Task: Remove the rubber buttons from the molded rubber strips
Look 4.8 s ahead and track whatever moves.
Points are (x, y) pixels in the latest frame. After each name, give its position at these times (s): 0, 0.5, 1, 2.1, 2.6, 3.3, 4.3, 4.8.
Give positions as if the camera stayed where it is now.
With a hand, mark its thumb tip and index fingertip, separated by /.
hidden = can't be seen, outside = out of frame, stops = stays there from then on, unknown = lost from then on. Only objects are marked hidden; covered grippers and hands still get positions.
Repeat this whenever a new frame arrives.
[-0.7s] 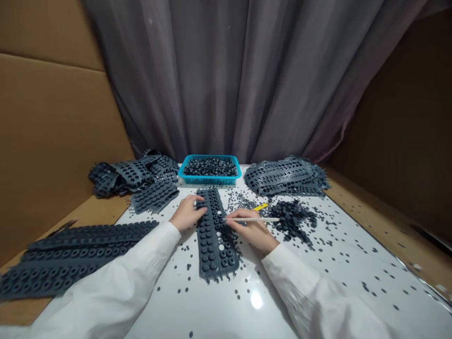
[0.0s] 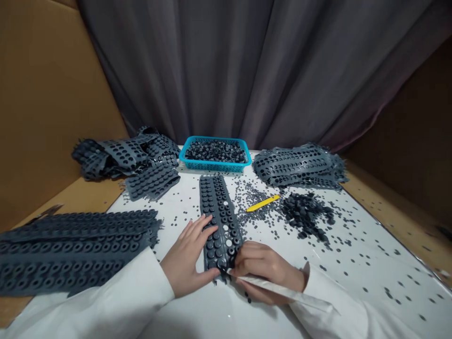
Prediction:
thin white stick tool: (282, 292) (279, 312) (280, 278) (272, 283) (274, 284) (280, 275) (270, 279) (269, 282)
left hand: (212, 265)/(219, 230) (213, 266)/(215, 224) (215, 267)/(214, 224) (215, 268)/(214, 223) (215, 267)/(214, 223) (216, 268)/(214, 223) (217, 267)/(210, 219) (218, 270)/(209, 225)
right hand: (240, 281)/(233, 279) (233, 280)/(228, 278) (239, 255)/(234, 249) (231, 269)/(226, 263) (234, 276)/(228, 268) (239, 251)/(233, 243) (228, 265)/(224, 255) (227, 262)/(224, 253)

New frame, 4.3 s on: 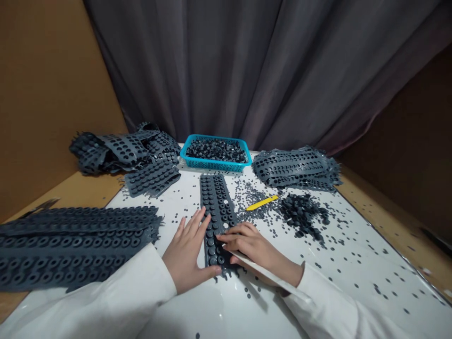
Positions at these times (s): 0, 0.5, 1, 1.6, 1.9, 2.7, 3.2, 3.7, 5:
thin white stick tool: (270, 275) (269, 278) (266, 259) (260, 265) (259, 254) (257, 241) (255, 235) (249, 246) (250, 231)
right hand: (230, 261)/(225, 251) (228, 259)/(225, 250) (231, 246)/(226, 239) (225, 245)/(223, 239) (228, 234)/(225, 228) (225, 221)/(222, 217) (226, 229)/(221, 225) (222, 221)/(219, 217) (222, 223)/(217, 219)

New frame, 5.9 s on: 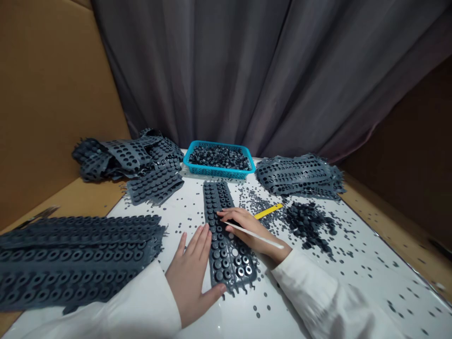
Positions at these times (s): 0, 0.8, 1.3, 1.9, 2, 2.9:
thin white stick tool: (254, 234) (249, 224) (246, 217) (245, 222) (243, 220) (239, 215)
right hand: (227, 227)/(221, 222) (225, 219)/(221, 216) (224, 207)/(221, 204) (220, 211)/(217, 208) (220, 206)/(217, 203) (219, 201)/(217, 198)

